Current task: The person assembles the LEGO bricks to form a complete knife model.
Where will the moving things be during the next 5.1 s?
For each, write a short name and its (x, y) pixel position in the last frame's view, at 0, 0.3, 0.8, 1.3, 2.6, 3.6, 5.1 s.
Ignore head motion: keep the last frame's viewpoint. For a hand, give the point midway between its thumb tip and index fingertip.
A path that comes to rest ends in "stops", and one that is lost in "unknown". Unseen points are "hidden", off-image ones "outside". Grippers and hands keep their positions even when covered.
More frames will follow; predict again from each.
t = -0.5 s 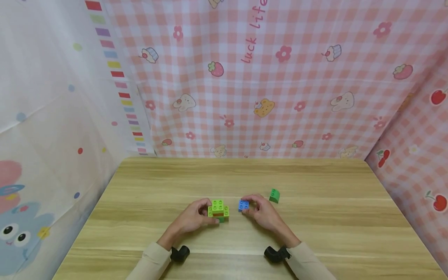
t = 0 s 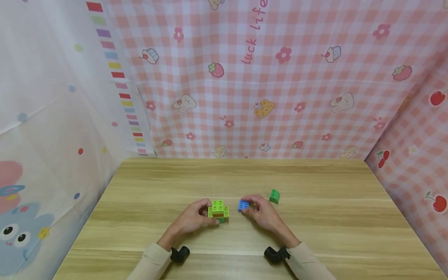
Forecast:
blue square brick: (244, 206) (243, 206) (242, 203) (237, 197) (218, 202) stops
right hand: (241, 203) (241, 202) (238, 199) (234, 194) (216, 199) stops

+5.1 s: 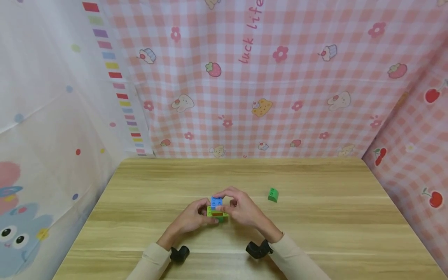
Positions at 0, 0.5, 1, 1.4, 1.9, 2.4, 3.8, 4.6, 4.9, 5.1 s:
right hand: (214, 201) (214, 200) (214, 200) (216, 199) (237, 188) (257, 183) (267, 189) (266, 190) (265, 188) (263, 187)

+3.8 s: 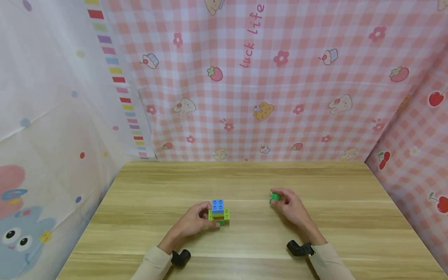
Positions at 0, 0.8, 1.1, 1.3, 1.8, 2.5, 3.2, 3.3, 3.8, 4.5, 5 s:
green curved brick: (274, 198) (274, 198) (272, 198) (270, 196) (257, 192) (241, 189) (226, 195) (224, 196) (218, 201) stops
right hand: (268, 193) (268, 193) (266, 192) (264, 191) (253, 187) (237, 186) (222, 191) (221, 193) (214, 198) stops

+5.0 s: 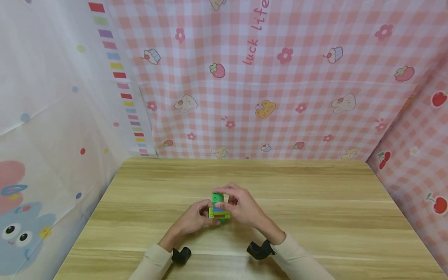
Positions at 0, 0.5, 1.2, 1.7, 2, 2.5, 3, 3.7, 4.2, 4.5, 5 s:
lime, orange and green brick assembly: (219, 215) (219, 215) (219, 216) (219, 216) (219, 216) (219, 215) (220, 213) (228, 211) (235, 210) (239, 208) (245, 207)
blue square brick: (218, 209) (218, 209) (218, 209) (217, 210) (218, 210) (219, 210) (220, 205) (230, 194) (235, 191) (239, 189) (244, 188)
green curved brick: (218, 199) (218, 200) (218, 201) (218, 201) (218, 201) (218, 201) (220, 195) (230, 184) (234, 182) (238, 181) (243, 181)
left hand: (217, 214) (217, 214) (217, 215) (218, 214) (218, 214) (217, 214) (219, 209) (224, 199) (231, 197) (236, 196) (241, 194)
right hand: (213, 196) (213, 197) (213, 198) (214, 198) (214, 198) (218, 200) (222, 196) (232, 189) (237, 189) (240, 189) (245, 189)

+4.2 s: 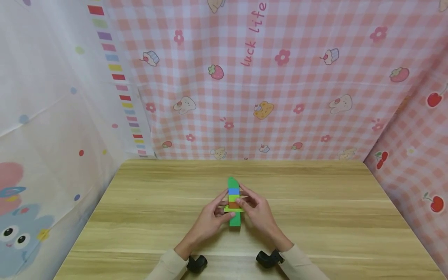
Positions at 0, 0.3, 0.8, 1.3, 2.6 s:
lime, orange and green brick assembly: (234, 211) (238, 209) (244, 208) stops
blue square brick: (234, 191) (238, 190) (243, 189) stops
green curved brick: (233, 183) (237, 181) (242, 182) (243, 182) (243, 186)
left hand: (230, 197) (235, 196) (240, 195) stops

